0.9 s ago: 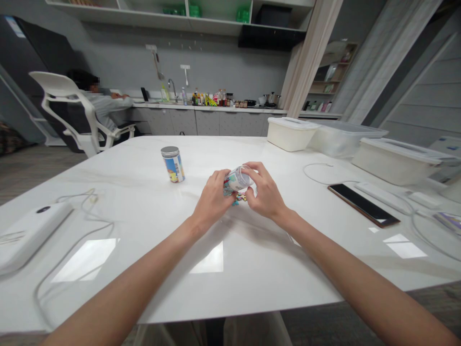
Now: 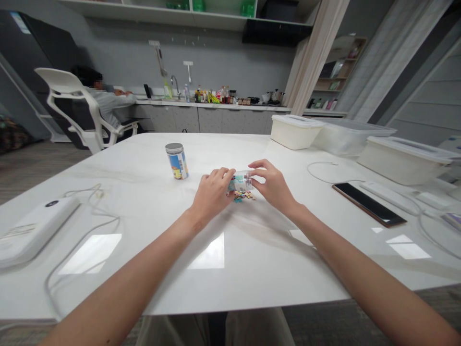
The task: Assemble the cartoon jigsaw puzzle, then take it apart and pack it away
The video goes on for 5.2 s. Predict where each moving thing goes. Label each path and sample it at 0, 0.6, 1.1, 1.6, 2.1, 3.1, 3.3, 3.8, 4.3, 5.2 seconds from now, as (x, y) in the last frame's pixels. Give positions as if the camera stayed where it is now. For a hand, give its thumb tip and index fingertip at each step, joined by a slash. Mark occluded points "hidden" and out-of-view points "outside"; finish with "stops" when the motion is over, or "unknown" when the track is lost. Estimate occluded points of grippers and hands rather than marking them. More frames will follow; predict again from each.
clear plastic jar: (237, 181) (231, 177) (214, 164) (215, 162) (240, 162) (266, 168) (268, 167) (258, 169) stops
cartoon picture sheet: (238, 181) (242, 177) (273, 155) (252, 205) (247, 220) (247, 220) (247, 220) (265, 247) (236, 175) (226, 171)
silver jar lid: (267, 189) (267, 189) (267, 189) (267, 189) (267, 189) (267, 189) (267, 189) (267, 189) (281, 178) (256, 151)
left hand: (230, 190)/(236, 174) (222, 183)/(231, 169) (214, 176)/(210, 163) (222, 173)/(209, 163) (241, 178)/(233, 160) (241, 206)/(245, 204) (245, 201)/(245, 203) (252, 264)/(266, 239) (238, 183)/(235, 180) (230, 174)/(230, 175)
right hand: (251, 178)/(247, 179) (263, 173)/(258, 172) (288, 150)/(294, 151) (252, 189)/(253, 187) (246, 180)/(243, 165) (258, 169)/(266, 166) (259, 170)/(268, 165) (253, 176)/(259, 166) (275, 182)/(272, 177) (256, 155)/(250, 153)

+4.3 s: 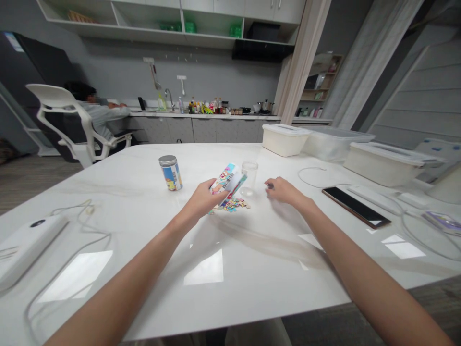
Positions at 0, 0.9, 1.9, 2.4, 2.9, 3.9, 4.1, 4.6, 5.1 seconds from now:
cartoon picture sheet: (228, 185) (219, 182) (223, 184) (223, 190) (229, 216) (227, 205) (231, 232) (217, 253) (208, 251)
silver jar lid: (271, 186) (246, 163) (251, 161) stops
pile of colorful puzzle pieces: (232, 205) (232, 205) (232, 205) (232, 205) (232, 205) (232, 205) (232, 205) (232, 205) (221, 208)
left hand: (230, 193)/(228, 189) (223, 185)/(223, 185) (228, 189)/(227, 188) (224, 190)/(226, 190) (241, 203)/(241, 197) (224, 199)/(215, 192) (212, 216)/(202, 215) (236, 269)/(233, 244) (229, 261)/(219, 237)
right hand: (268, 189)/(265, 185) (247, 165)/(242, 163) (244, 171)/(259, 149) (244, 175)/(253, 158) (237, 190)/(227, 195) (236, 202)/(233, 203) (230, 217)/(227, 215) (220, 235)/(219, 230) (235, 207)/(233, 210)

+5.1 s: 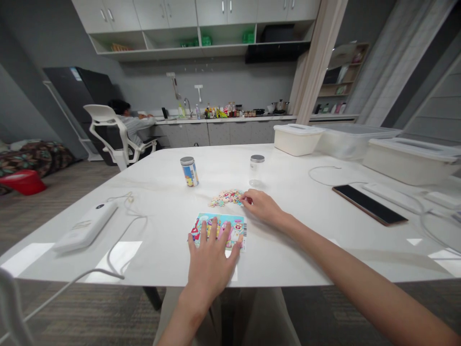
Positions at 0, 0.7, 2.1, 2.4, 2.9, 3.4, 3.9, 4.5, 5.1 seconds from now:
cartoon picture sheet: (218, 234) (217, 232) (218, 228) (218, 228) (215, 224) (215, 222) (211, 222) (208, 225) (207, 224)
pile of colorful puzzle pieces: (229, 198) (226, 195) (223, 188) (222, 190) (222, 190) (221, 193) stops
left hand: (236, 243)/(228, 224) (231, 239)/(227, 226) (224, 235)/(228, 224) (223, 233)/(228, 223) (222, 231)/(224, 219) (225, 231)/(226, 221) (223, 232)/(222, 221) (217, 222)/(217, 234) (218, 222)/(217, 235)
right hand: (243, 200)/(241, 203) (243, 200)/(240, 201) (238, 201)/(234, 194) (233, 204)/(230, 194) (233, 203)/(229, 193) (228, 202)/(225, 196) (230, 197)/(227, 193) stops

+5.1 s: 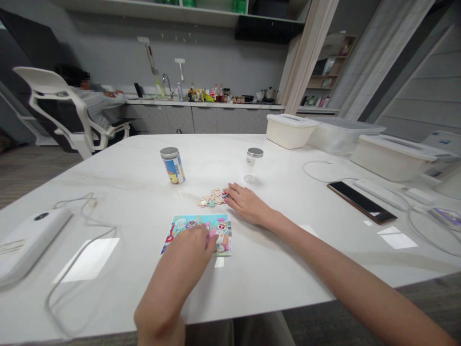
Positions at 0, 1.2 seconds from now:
left hand: (212, 232)/(210, 246) (214, 215)/(193, 216)

